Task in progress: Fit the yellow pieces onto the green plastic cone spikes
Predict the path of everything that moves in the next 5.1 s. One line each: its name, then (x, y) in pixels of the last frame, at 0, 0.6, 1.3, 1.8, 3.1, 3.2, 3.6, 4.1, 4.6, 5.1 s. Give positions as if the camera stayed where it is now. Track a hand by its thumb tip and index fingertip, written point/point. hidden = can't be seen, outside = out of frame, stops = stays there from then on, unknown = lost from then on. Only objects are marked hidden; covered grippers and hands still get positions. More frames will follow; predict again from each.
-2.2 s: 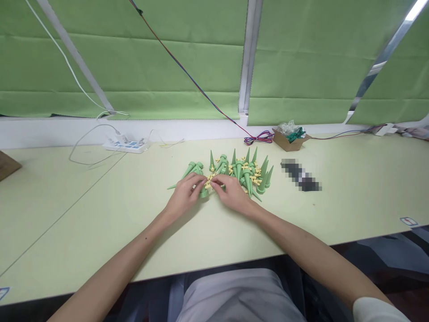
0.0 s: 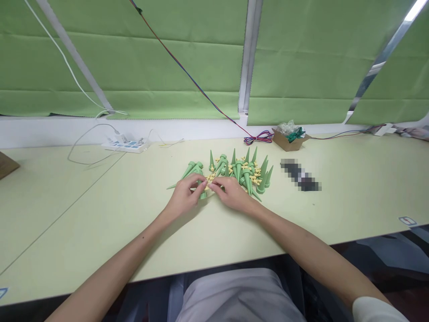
left hand: (208, 182)/(208, 186) (208, 181)/(206, 174) (212, 182)/(208, 190) stops
right hand: (209, 184)/(216, 195) (209, 186)/(209, 193) (209, 186)/(212, 195) (207, 184)/(212, 198) (210, 185)/(218, 195) (210, 184)/(218, 195) (208, 189)/(208, 191) (209, 187)/(212, 197) (208, 189)/(208, 192) (209, 187)/(212, 197)

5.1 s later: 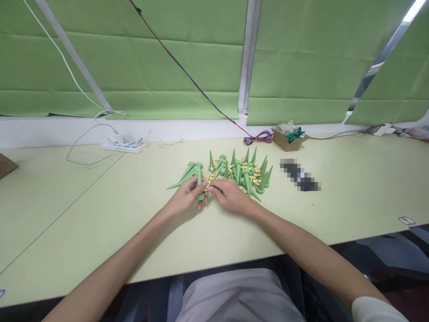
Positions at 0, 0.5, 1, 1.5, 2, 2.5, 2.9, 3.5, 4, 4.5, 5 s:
green plastic cone spike: (200, 187) (199, 187) (200, 187) (199, 187) (200, 187) (200, 187) (200, 186) (201, 186) (201, 186) (203, 185) (211, 184)
small yellow plastic piece: (207, 189) (207, 187) (207, 189) (207, 188) (208, 189) (208, 190) (208, 191) (207, 191) (207, 191) (210, 192) (218, 186)
right hand: (209, 187)/(212, 197) (208, 189)/(208, 193) (208, 189)/(211, 197) (208, 189)/(209, 195) (208, 190)/(209, 197) (208, 191)/(210, 197) (207, 191)/(209, 198) (208, 190)/(209, 199) (206, 190)/(209, 200) (212, 178)/(210, 182) (223, 173)/(222, 178)

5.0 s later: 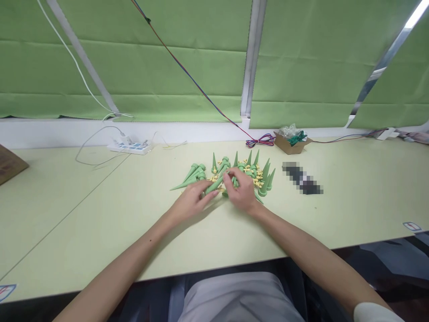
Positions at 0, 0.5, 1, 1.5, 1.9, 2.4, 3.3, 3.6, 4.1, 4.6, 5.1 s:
green plastic cone spike: (214, 185) (233, 178) (237, 179) (240, 179) (239, 179) hidden hidden hidden hidden hidden hidden
green plastic cone spike: (182, 184) (192, 182) (192, 181) (190, 182) (191, 182) (191, 178) (194, 185) (195, 185) (195, 186) (197, 186) (202, 186)
small yellow plastic piece: (221, 188) (238, 184) hidden hidden hidden hidden hidden hidden hidden hidden hidden
left hand: (216, 190)/(212, 192) (195, 181)/(190, 189) (198, 188)/(188, 197) (190, 185)/(188, 184) (192, 185)/(187, 187) (200, 178)/(194, 175) (204, 180)/(199, 177) (204, 180)/(201, 175) (204, 181)/(203, 174) (204, 178)/(204, 169) (206, 179)/(206, 172)
right hand: (226, 174)/(225, 179) (246, 160)/(245, 171) (247, 157)/(245, 167) (247, 157)/(247, 168) (245, 161)/(244, 159) (223, 177)/(218, 174) (220, 191)/(214, 187) (221, 191)/(213, 189) (221, 191)/(212, 191) (219, 192)/(206, 194) (217, 181)/(209, 182)

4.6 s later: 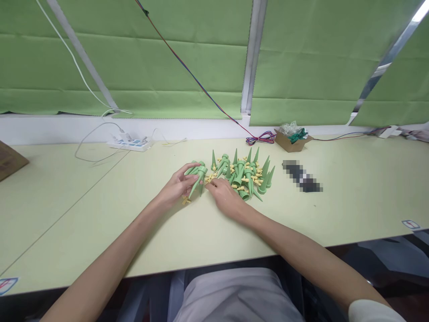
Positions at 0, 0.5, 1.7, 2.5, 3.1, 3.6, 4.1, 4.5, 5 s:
green plastic cone spike: (196, 183) (201, 183) (204, 186) (206, 188) (206, 188) (207, 189) (209, 188) (211, 177) (206, 183)
small yellow plastic piece: (206, 183) (210, 179) (211, 179) (212, 180) (211, 180) (213, 180) (214, 182) (218, 176) (214, 178)
left hand: (203, 176)/(203, 167) (206, 177)/(206, 170) (207, 178)/(205, 175) (211, 182)/(207, 179) (212, 182)/(205, 179) (213, 183)/(207, 181) (212, 186)/(211, 180) (202, 171)/(204, 182) (208, 174)/(210, 190)
right hand: (218, 190)/(206, 191) (216, 179)/(208, 180) (217, 176)/(212, 176) (217, 177)/(212, 178) (214, 177)/(212, 177) (215, 178)/(220, 188) (218, 178)/(223, 188) (221, 172)/(224, 183) (217, 177)/(219, 186)

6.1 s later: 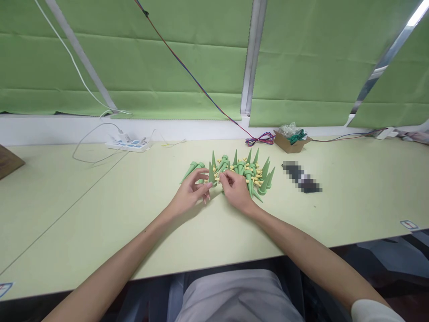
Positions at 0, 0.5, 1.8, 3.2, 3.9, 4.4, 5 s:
green plastic cone spike: (212, 176) (209, 182) (211, 180) (209, 183) (211, 179) (209, 182) (211, 189)
left hand: (214, 183)/(211, 176) (210, 177)/(209, 198) (213, 185)/(208, 183) (212, 185)/(206, 194) (208, 178)/(210, 184) (208, 176)/(208, 204) (211, 183)/(203, 196)

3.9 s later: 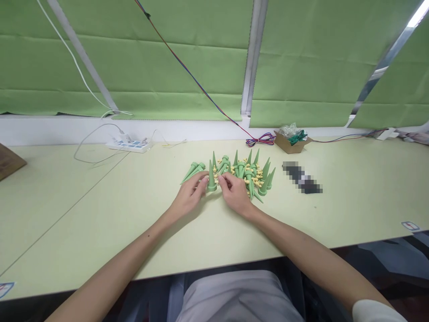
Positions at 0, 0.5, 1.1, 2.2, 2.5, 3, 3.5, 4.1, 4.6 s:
green plastic cone spike: (212, 180) (209, 183) (211, 189) (209, 183) (208, 184) (210, 188) (210, 185) (211, 181) (212, 181)
left hand: (208, 178)/(211, 184) (208, 177)/(209, 204) (212, 183)/(203, 197) (215, 187)/(211, 183) (214, 186)/(211, 191) (212, 183)/(212, 192) (214, 188)/(208, 192) (212, 185)/(209, 187) (209, 177)/(208, 202)

